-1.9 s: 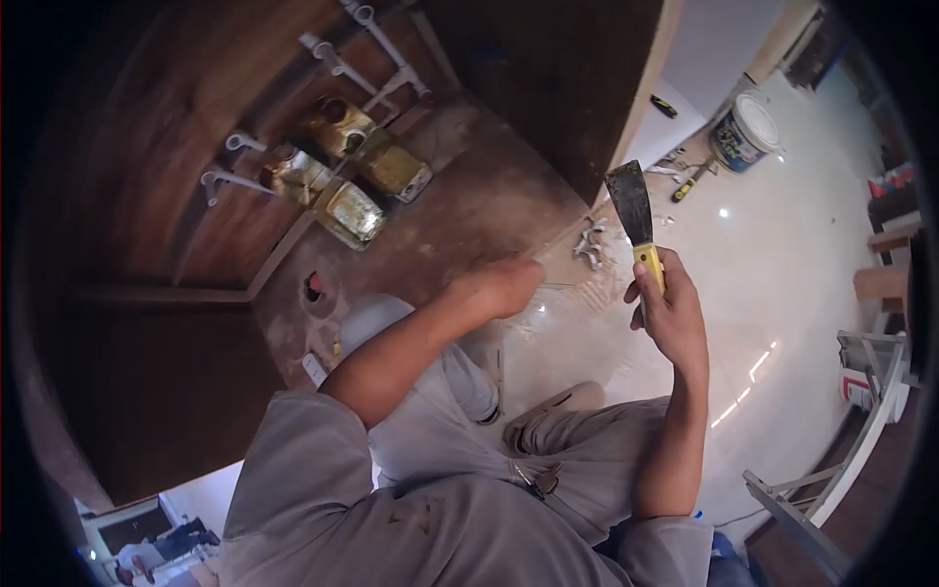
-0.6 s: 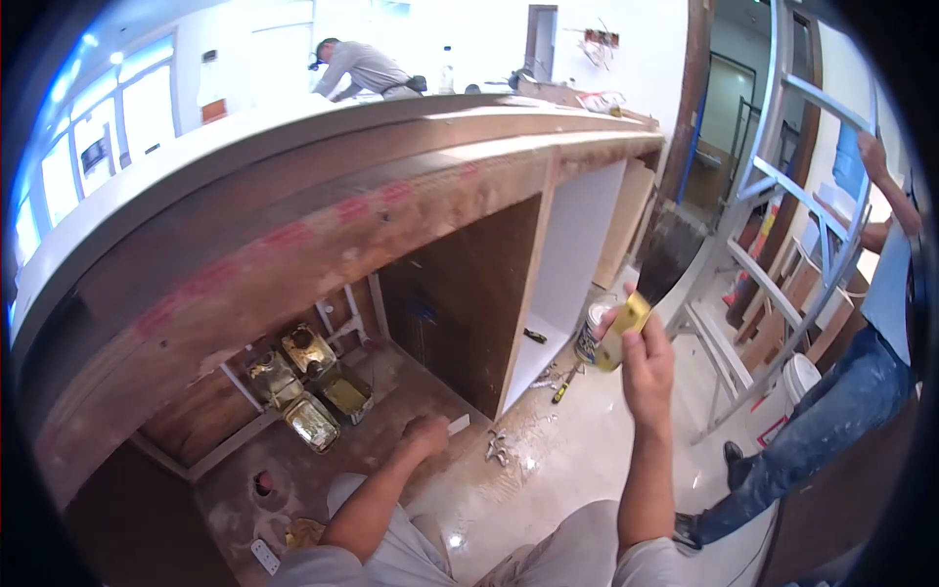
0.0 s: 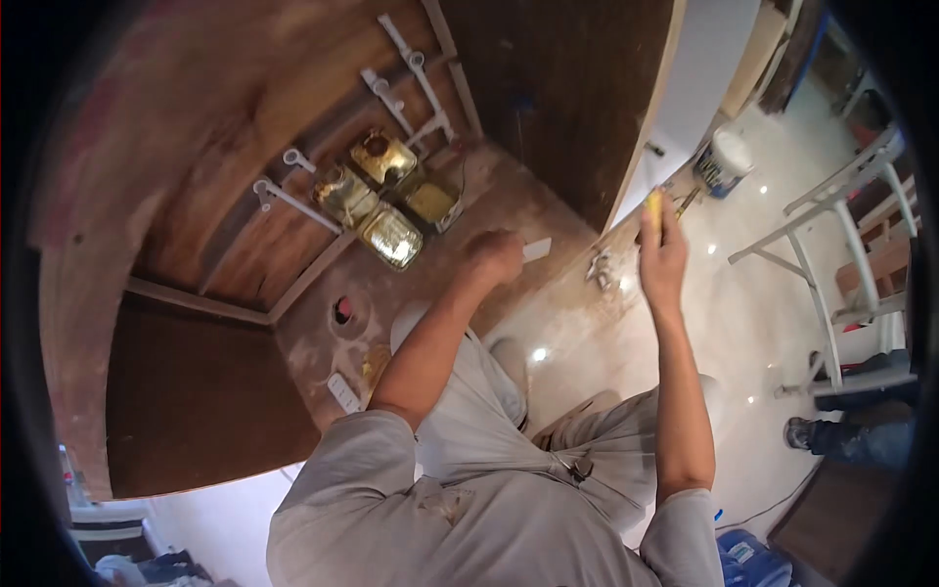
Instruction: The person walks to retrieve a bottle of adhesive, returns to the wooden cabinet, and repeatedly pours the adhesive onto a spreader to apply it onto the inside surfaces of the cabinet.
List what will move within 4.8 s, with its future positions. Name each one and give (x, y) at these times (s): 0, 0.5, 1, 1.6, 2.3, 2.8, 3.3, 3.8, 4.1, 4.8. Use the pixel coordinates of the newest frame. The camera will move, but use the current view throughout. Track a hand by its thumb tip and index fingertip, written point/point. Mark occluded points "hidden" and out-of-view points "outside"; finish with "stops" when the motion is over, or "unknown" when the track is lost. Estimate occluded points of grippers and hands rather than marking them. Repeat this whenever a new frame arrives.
putty knife with yellow handle: (654, 208) (467, 234) (455, 212) (415, 189) (428, 202) (428, 202) (428, 202) (428, 202) hidden hidden
white spreader card with yellow glue edge: (536, 249) (389, 179) (385, 190) (391, 182) (401, 184) (544, 204) (620, 228) (696, 285) (769, 268) (826, 184)
left hand: (519, 258)/(508, 251) (390, 189)/(379, 190) (386, 195)/(380, 202) (394, 188)/(388, 198) (398, 189)/(388, 194) (539, 212)/(527, 211) (609, 231)/(596, 233) (691, 290)/(683, 287) (764, 271)/(752, 270) (828, 191)/(812, 187)
right hand: (645, 214)/(652, 194) (482, 263)/(483, 240) (469, 238)/(473, 216) (420, 218)/(424, 195) (455, 245)/(458, 227) (575, 315)/(566, 310) (613, 298)/(609, 302) (744, 391)/(740, 386) (699, 577)/(687, 586) (811, 569)/(791, 579)

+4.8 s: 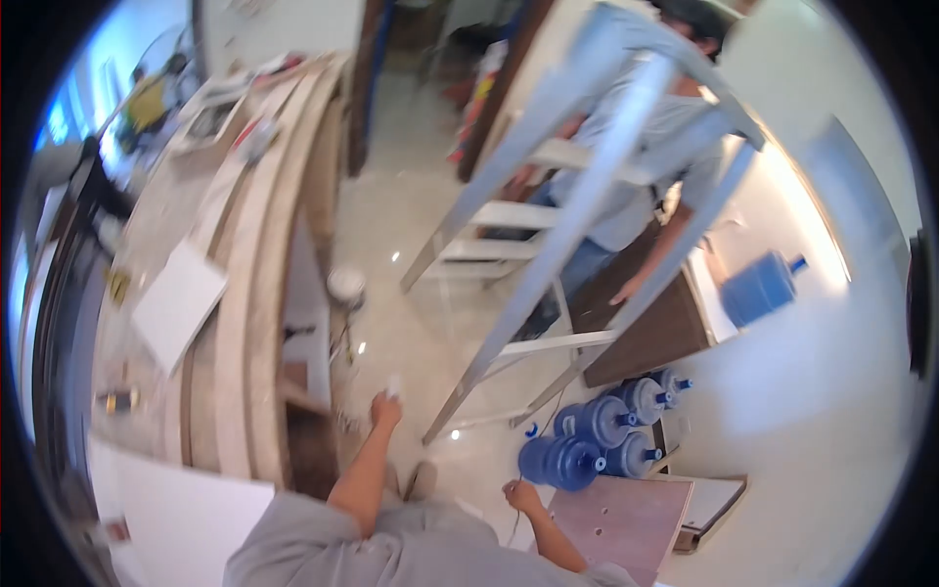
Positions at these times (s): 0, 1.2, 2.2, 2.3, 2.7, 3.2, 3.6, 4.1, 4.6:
white spreader card with yellow glue edge: (393, 387) (353, 440) (400, 573) (405, 584) outside outside outside outside outside
left hand: (394, 397)/(388, 396) (360, 451)/(355, 452) unknown
right hand: (504, 488)/(506, 490) (500, 450)/(501, 450) unknown

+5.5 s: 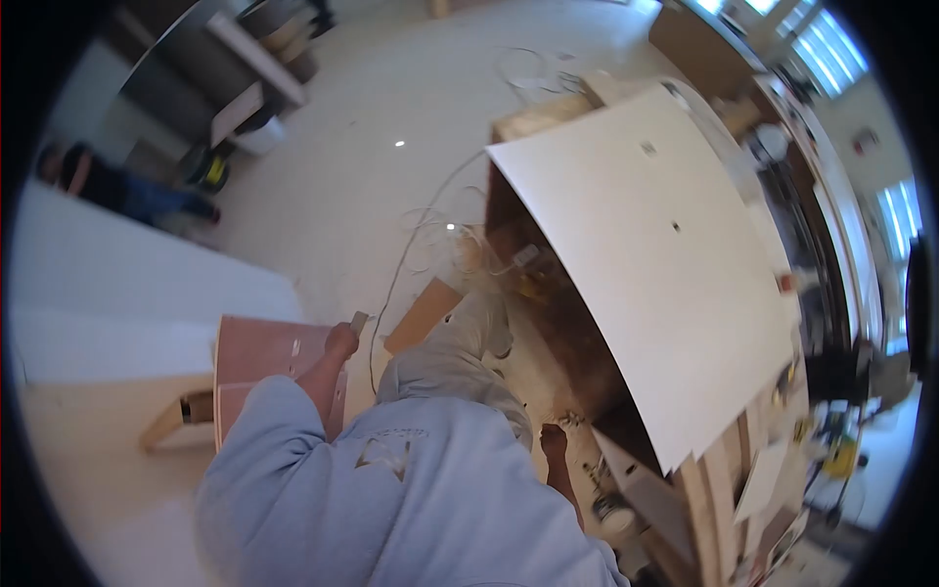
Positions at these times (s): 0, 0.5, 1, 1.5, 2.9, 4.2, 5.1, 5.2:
white spreader card with yellow glue edge: (358, 324) (346, 308) (302, 164) hidden outside outside outside outside
left hand: (353, 334)/(352, 331) (348, 316)/(347, 320) (300, 166)/(301, 172) (292, 188)/(291, 194) outside/(320, 0) outside outside outside
right hand: (539, 430)/(541, 427) (459, 269)/(461, 273) (434, 153)/(439, 157) (431, 111)/(443, 117) outside outside outside outside

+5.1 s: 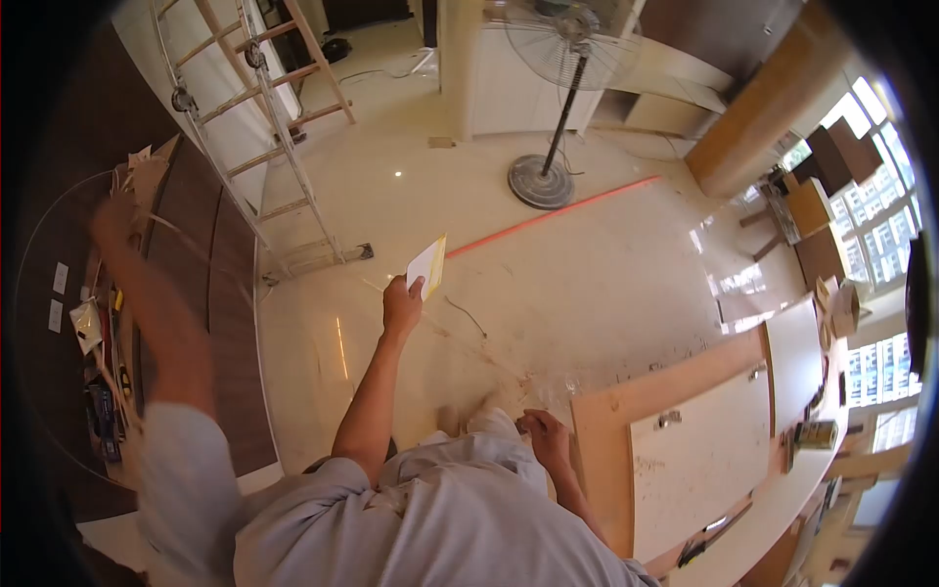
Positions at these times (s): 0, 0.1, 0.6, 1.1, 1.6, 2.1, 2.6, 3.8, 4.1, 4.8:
white spreader card with yellow glue edge: (427, 269) (413, 264) (369, 226) (346, 144) (354, 48) (352, 24) outside outside outside outside
left hand: (419, 281)/(412, 286) (402, 277)/(401, 275) (365, 226)/(359, 228) (345, 144)/(342, 152) (352, 50)/(347, 56) (350, 23)/(347, 28) outside outside outside outside
right hand: (530, 419)/(526, 413) (529, 392)/(524, 385) (528, 192)/(523, 193) (499, 174)/(503, 177) (468, 136)/(470, 135) (432, 32)/(432, 36) (422, 36)/(424, 40) (498, 5)/(496, 6) outside outside/(534, 1)

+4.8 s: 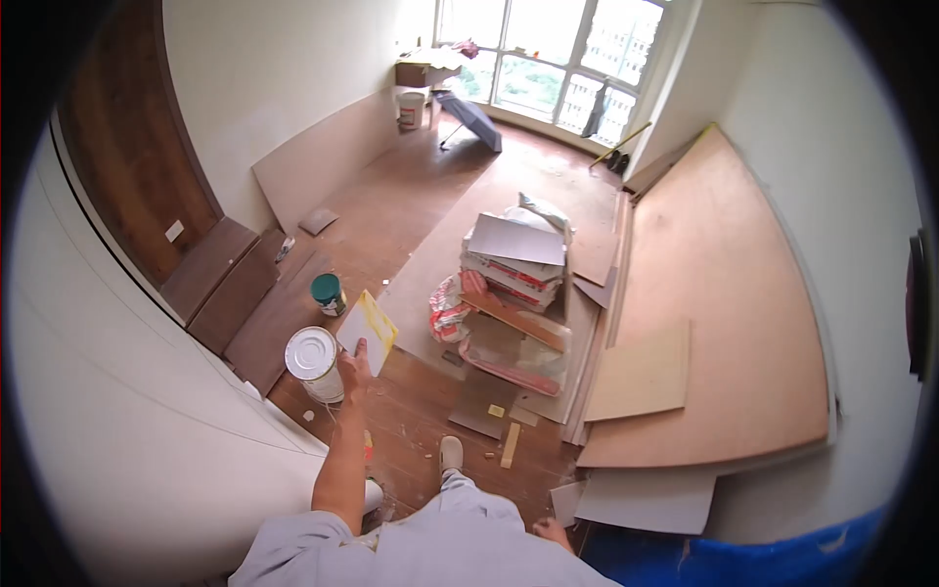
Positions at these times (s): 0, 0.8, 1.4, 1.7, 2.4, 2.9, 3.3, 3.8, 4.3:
white spreader card with yellow glue edge: (367, 333) (308, 225) (393, 144) (428, 115) (492, 81) (497, 84) (513, 67) (504, 74) (517, 74)
left hand: (359, 342)/(356, 340) (306, 224)/(302, 238) (389, 143)/(386, 149) (426, 115)/(424, 117) (489, 82)/(486, 83) (496, 83)/(492, 86) (511, 67)/(508, 69) (504, 73)/(502, 76) (516, 72)/(514, 75)
right hand: (533, 522)/(536, 523) (367, 153)/(367, 152) (478, 223)/(480, 229) (493, 167)/(494, 171) (530, 161)/(532, 167) (560, 124)/(562, 127) (545, 124)/(548, 127) (553, 109)/(555, 110) (539, 57)/(544, 55)

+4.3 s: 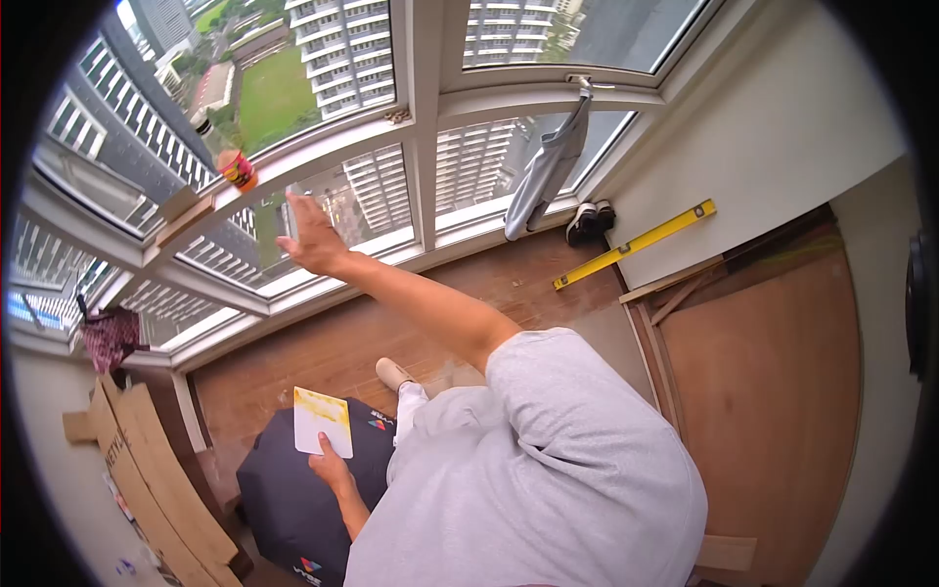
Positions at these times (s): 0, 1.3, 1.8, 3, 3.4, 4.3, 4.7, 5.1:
white spreader card with yellow glue edge: (323, 423) (484, 276) (678, 483) outside outside outside outside outside
adhesive bottle with pink label and black cap: (227, 158) (638, 410) outside outside outside outside outside outside
left hand: (319, 433)/(321, 435) (485, 271)/(475, 274) (680, 482)/(672, 474) outside outside outside outside outside
right hand: (281, 240)/(292, 193) (637, 413)/(640, 401) outside outside outside outside outside outside

